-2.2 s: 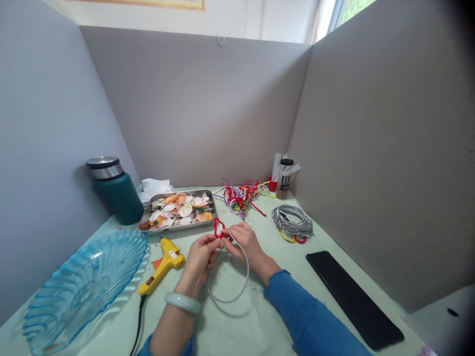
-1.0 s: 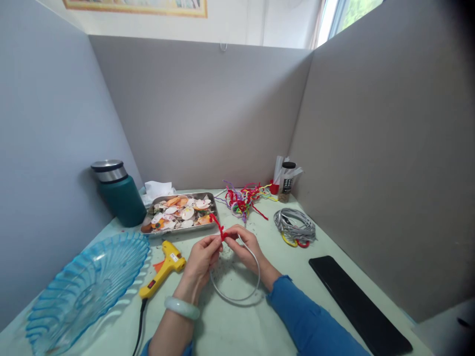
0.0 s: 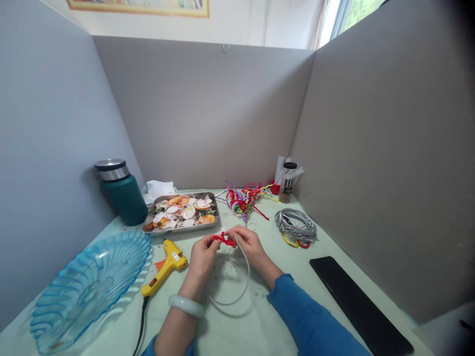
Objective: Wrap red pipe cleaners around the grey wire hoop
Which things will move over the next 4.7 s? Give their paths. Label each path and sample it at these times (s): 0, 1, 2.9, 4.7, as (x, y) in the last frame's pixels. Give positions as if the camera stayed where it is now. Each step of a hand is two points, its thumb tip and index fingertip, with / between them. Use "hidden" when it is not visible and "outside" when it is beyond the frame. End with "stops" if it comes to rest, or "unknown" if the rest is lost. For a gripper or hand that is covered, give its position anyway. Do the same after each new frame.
grey wire hoop: (227, 274) (228, 271) (246, 264) (232, 286)
red pipe cleaner: (224, 238) (227, 236) (244, 249) (241, 249)
left hand: (222, 239)/(223, 242) (224, 238)/(226, 237) (230, 252)/(231, 253) (228, 252)/(229, 252)
right hand: (232, 233)/(226, 236) (232, 238)/(229, 236) (132, 289)/(132, 292) unknown

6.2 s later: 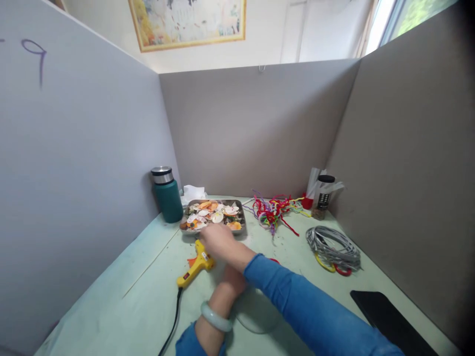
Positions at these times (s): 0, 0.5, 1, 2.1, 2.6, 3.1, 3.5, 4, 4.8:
grey wire hoop: (258, 305) hidden hidden hidden hidden (260, 303) (257, 302) (261, 308) (257, 285)
red pipe cleaner: (274, 261) (274, 262) (274, 264) hidden hidden (252, 261) (274, 265) (289, 275) (271, 252)
yellow glue gun: (197, 265) (186, 274) (209, 271) stops
metal tray of shells: (214, 216) (214, 216) (214, 216) (213, 219) (200, 226) (195, 234) stops
left hand: (252, 247)/(252, 254) (260, 263)/(260, 267) (260, 267)/(260, 266) unknown
right hand: (204, 242)/(206, 243) (191, 274)/(194, 274) (159, 267)/(156, 266) (193, 242)/(192, 241) (193, 258)/(185, 258) (215, 233)/(208, 224) (266, 242)/(264, 251) (250, 248)/(250, 253) (268, 242)/(260, 247)

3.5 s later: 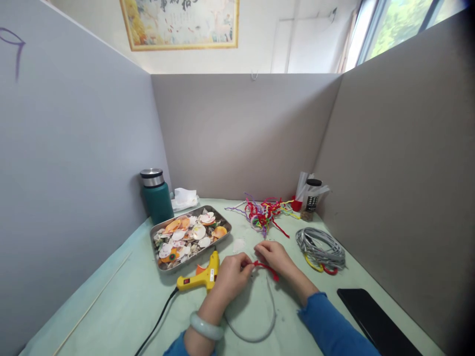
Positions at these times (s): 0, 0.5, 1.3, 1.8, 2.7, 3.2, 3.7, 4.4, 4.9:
grey wire hoop: (249, 307) (254, 312) (250, 289) (253, 293) (256, 301) (254, 298) (255, 295) (258, 293) (259, 294)
red pipe cleaner: (266, 268) (281, 277) (263, 255) (263, 254) (260, 253) (256, 245) (254, 241) stops
left hand: (251, 265)/(253, 269) (262, 272)/(262, 276) (250, 251)/(250, 256) (254, 255)/(254, 259) (258, 260)/(257, 258) (254, 258)/(253, 263) (251, 255)/(249, 257) (249, 247)/(249, 249) (249, 250)/(248, 250)
right hand: (258, 245)/(256, 254) (243, 252)/(243, 257) (260, 245)/(252, 250) (260, 250)/(258, 252) (255, 249)/(254, 249) (267, 233)/(256, 237) (253, 257)/(253, 256) (253, 257)/(256, 256) (252, 251)/(253, 255)

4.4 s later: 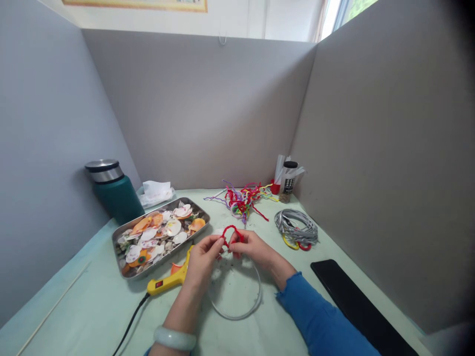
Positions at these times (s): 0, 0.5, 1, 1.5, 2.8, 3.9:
red and yellow scissors: (296, 244) (296, 244) (296, 244) (296, 244) (296, 244) (291, 259)
coil of grey wire: (296, 226) (296, 226) (296, 226) (296, 226) (279, 210) (280, 220)
left hand: (225, 239)/(226, 240) (226, 241)/(226, 241) (223, 245)/(221, 255) (225, 247)/(221, 257) (236, 251)/(235, 248) (231, 246)/(228, 248)
right hand: (230, 248)/(233, 247) (228, 243)/(231, 246) (229, 247)/(230, 250) (230, 248)/(230, 252) (298, 214)/(300, 218) (290, 262)/(279, 256)

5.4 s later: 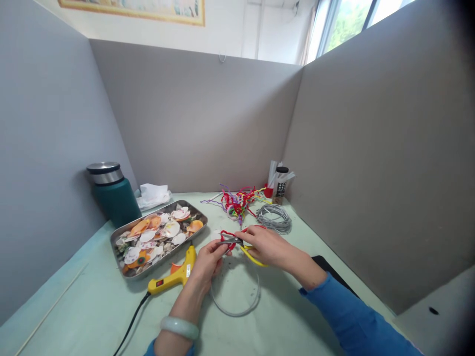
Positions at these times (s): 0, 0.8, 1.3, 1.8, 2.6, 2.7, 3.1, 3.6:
right hand: (249, 248)/(236, 236) (245, 251)/(233, 237) (241, 252)/(233, 239) (240, 253)/(234, 243) (232, 253)/(228, 248) (232, 255)/(229, 246) (231, 257)/(228, 236) (230, 255)/(232, 249)

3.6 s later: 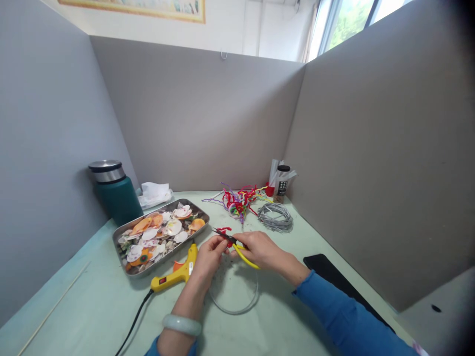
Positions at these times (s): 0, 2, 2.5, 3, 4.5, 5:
grey wire hoop: (234, 282) (234, 281) (237, 287) (239, 293) (236, 279) (238, 278)
red pipe cleaner: (223, 232) (221, 234) (226, 246) (230, 257) (219, 231) (225, 232)
metal tray of shells: (160, 235) (160, 235) (175, 226) (187, 219) (194, 206) (194, 206)
red and yellow scissors: (237, 247) (263, 255) (271, 253) stops
right hand: (232, 252)/(234, 247) (273, 255)/(264, 257) unknown

